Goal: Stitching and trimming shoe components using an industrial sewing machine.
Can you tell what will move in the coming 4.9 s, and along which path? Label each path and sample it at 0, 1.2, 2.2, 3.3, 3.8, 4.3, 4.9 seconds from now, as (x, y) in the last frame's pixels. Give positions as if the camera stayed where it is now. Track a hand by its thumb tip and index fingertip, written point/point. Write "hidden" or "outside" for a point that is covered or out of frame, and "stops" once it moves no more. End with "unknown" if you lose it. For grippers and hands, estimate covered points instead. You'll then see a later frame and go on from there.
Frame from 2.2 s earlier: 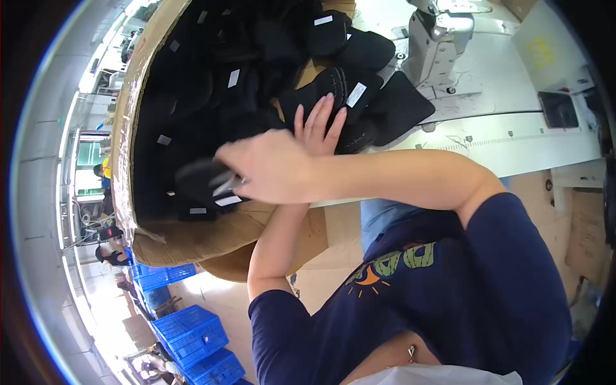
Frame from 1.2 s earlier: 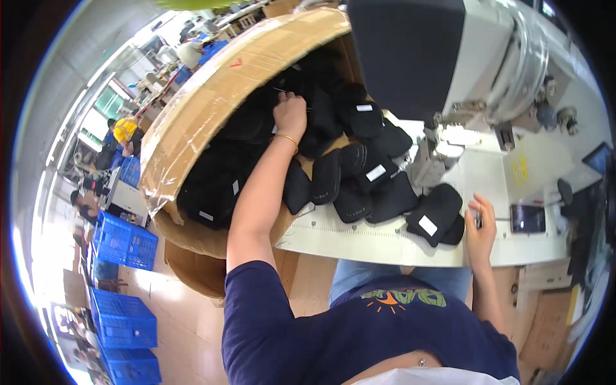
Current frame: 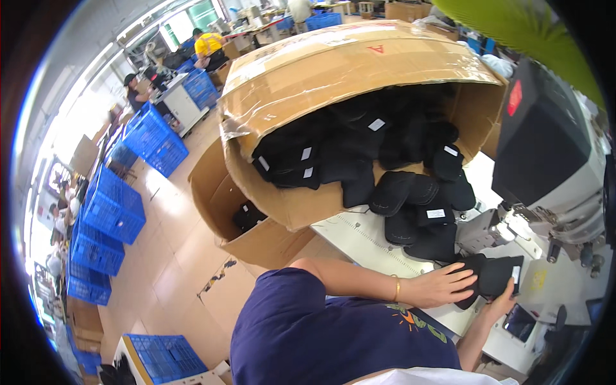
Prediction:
metal thread snips: hidden hidden (479, 265) (490, 245) (505, 247) (502, 246) (507, 249)
black shoe tongue with white label: (491, 276) (448, 260) (455, 225) (467, 211) (464, 200) (470, 208) (469, 203)
left hand: (447, 300)/(468, 292) (447, 256)/(453, 238) (472, 179)/(477, 172) (467, 211)/(488, 211) (472, 232)/(491, 226) (472, 233)/(481, 219) (479, 239)/(493, 233)
right hand: (511, 277)/(511, 276) (487, 280)/(483, 264) (475, 249)/(467, 267) (484, 230)/(473, 243) (492, 233)/(482, 244) (492, 232)/(481, 243) (497, 233)/(485, 246)

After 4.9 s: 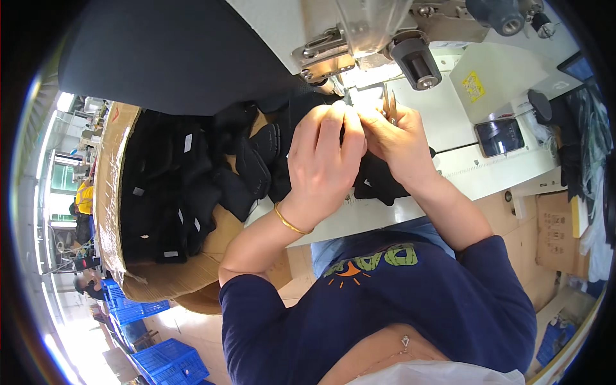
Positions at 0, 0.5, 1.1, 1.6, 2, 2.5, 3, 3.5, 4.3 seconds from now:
metal thread snips: (390, 107) (397, 112) (366, 156) (366, 227) (402, 170) (364, 184) (411, 145) (444, 116) (392, 152)
black shoe tongue with white label: (306, 111) (318, 111) (316, 181) (333, 188) (347, 163) (336, 163) hidden hidden hidden
black shoe tongue with white label: (387, 175) (387, 175) (387, 175) (387, 175) (387, 175) (387, 175) (396, 177) (392, 142) (345, 155)
left hand: (347, 132)/(349, 115) (331, 128)/(335, 107) (299, 156)/(303, 135) (323, 157)/(338, 144) (313, 148)/(307, 134) (306, 167)/(313, 150) (373, 187)/(367, 155) (393, 167)/(383, 144) (336, 122)/(329, 111)
right hand: (359, 106)/(360, 131) (372, 112)/(358, 132) (358, 166)/(368, 152) (359, 224)/(365, 202) (368, 178)/(371, 172) (352, 196)/(369, 177) (413, 167)/(407, 148) (429, 113)/(432, 132) (364, 151)/(363, 150)

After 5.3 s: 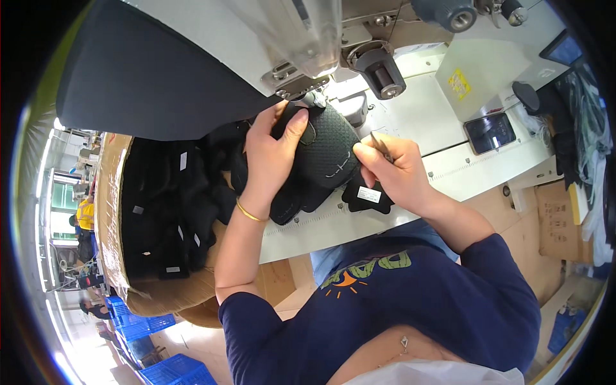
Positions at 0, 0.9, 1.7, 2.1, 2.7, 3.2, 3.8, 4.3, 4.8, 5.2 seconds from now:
metal thread snips: (381, 148) (368, 153) (355, 127) (356, 123) (359, 118) (363, 116) (373, 119) (368, 158) (345, 171) (367, 229)
black shoe tongue with white label: (321, 144) (315, 144) (304, 128) (284, 123) (300, 125) (309, 132) (307, 123) (280, 164) (317, 203) (319, 200)
left hand: (297, 109)/(290, 105) (295, 118)/(279, 102) (303, 133)/(314, 114) (308, 138)/(315, 117) (315, 142)/(306, 126) (326, 147)/(327, 134) (319, 135)/(319, 117) (276, 149)/(272, 130) (305, 175)/(321, 165) (308, 169)/(322, 159)
right hand: (355, 150)/(366, 174) (348, 152)/(359, 175) (334, 126)/(341, 154) (332, 121)/(330, 143) (336, 122)/(334, 144) (340, 121)/(345, 147) (350, 122)/(343, 140) (353, 159)/(356, 154) (340, 175)/(351, 160) (356, 221)/(361, 198)

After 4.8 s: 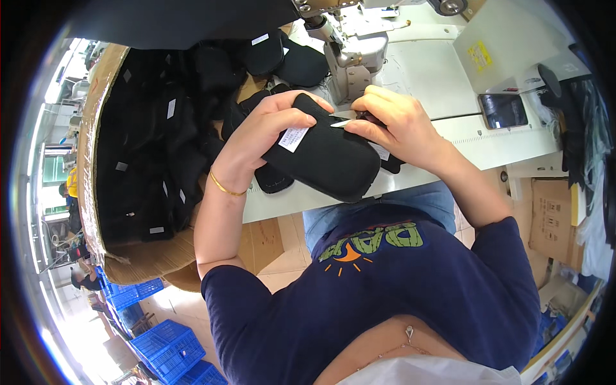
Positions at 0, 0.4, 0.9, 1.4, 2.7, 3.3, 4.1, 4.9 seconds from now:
metal thread snips: (354, 119) (376, 186) (367, 108) hidden (399, 114) (380, 94) (374, 66) (378, 59)
black shoe tongue with white label: (322, 149) (326, 146) (341, 135) (430, 104) hidden hidden hidden hidden
black shoe tongue with white label: (387, 156) (387, 156) (387, 156) (387, 156) (335, 92) (319, 78) (308, 57) (297, 51)
left hand: (309, 118)/(328, 111) (312, 113)/(328, 105) (317, 122)/(332, 109) (361, 142)/(358, 109) (313, 61)/(321, 55) (290, 42)/(303, 40) (308, 73)/(323, 50) (332, 77)/(329, 53)
right hand: (348, 124)/(362, 109) (364, 176)/(372, 149) (369, 106)/(361, 119) (422, 83)/(424, 86) (371, 110)/(368, 111) (355, 90)/(366, 122) (351, 65)/(352, 96) (350, 62)/(347, 89)

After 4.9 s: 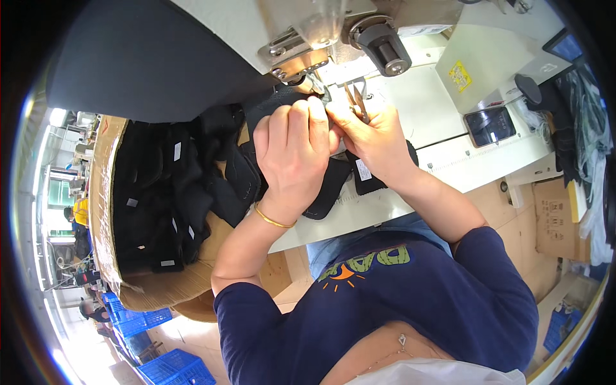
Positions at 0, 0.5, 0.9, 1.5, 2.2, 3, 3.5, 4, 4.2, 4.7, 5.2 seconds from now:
metal thread snips: (358, 103) (367, 101) (364, 101) (369, 113) (343, 153) (347, 157) (375, 155) (402, 153) (391, 159) (364, 135) (363, 137)
black shoe tongue with white label: (282, 111) (303, 124) (294, 106) (296, 112) (328, 182) (332, 186) (394, 176) hidden hidden hidden hidden
black shoe tongue with white label: (382, 168) (382, 168) (382, 168) (382, 168) (382, 168) (382, 168) (376, 165) (371, 162) (332, 148) (306, 130) (312, 123)
left hand: (318, 123)/(314, 103) (328, 144)/(328, 132) (330, 122)/(325, 106) (313, 118)/(311, 101) (313, 167)/(320, 152) (314, 170)/(325, 159) (352, 174)/(346, 152) (356, 172)/(360, 150) (317, 130)/(317, 118) (289, 86)/(301, 83) (309, 136)/(319, 122)
right hand: (333, 109)/(332, 135) (338, 104)/(341, 134) (338, 105)/(339, 131) (354, 113)/(334, 132) (341, 169)/(354, 150) (349, 159)/(347, 165) (392, 148)/(393, 147) (395, 149)/(393, 135) (371, 165)/(377, 169) (341, 136)/(353, 161) (339, 135)/(352, 164)

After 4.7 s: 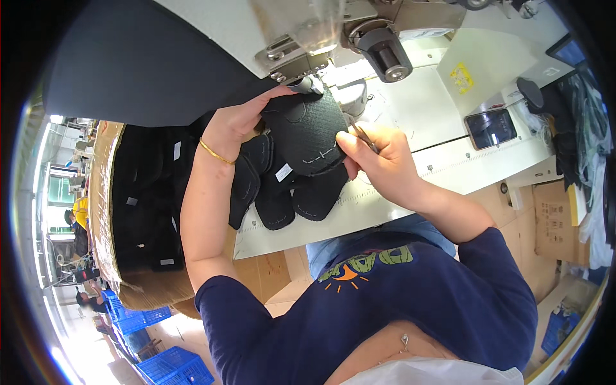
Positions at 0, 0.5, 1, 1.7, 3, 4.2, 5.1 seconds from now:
metal thread snips: (364, 138) (363, 140) (351, 115) (356, 107) (362, 106) (361, 198) (378, 166)
black shoe tongue with white label: (306, 132) (311, 126) (301, 113) (285, 114) (303, 112) (320, 183) (364, 200)
left hand: (290, 86)/(302, 83) (309, 138)/(319, 124) (297, 123)/(311, 101) (312, 126)/(316, 106) (328, 122)/(321, 105) (314, 159)/(319, 143) (343, 174)/(341, 158)
right hand: (341, 138)/(353, 164) (339, 137)/(352, 167) (330, 118)/(338, 149) (333, 109)/(331, 137) (338, 108)/(340, 137) (352, 198)/(356, 175) (370, 176)/(378, 173)

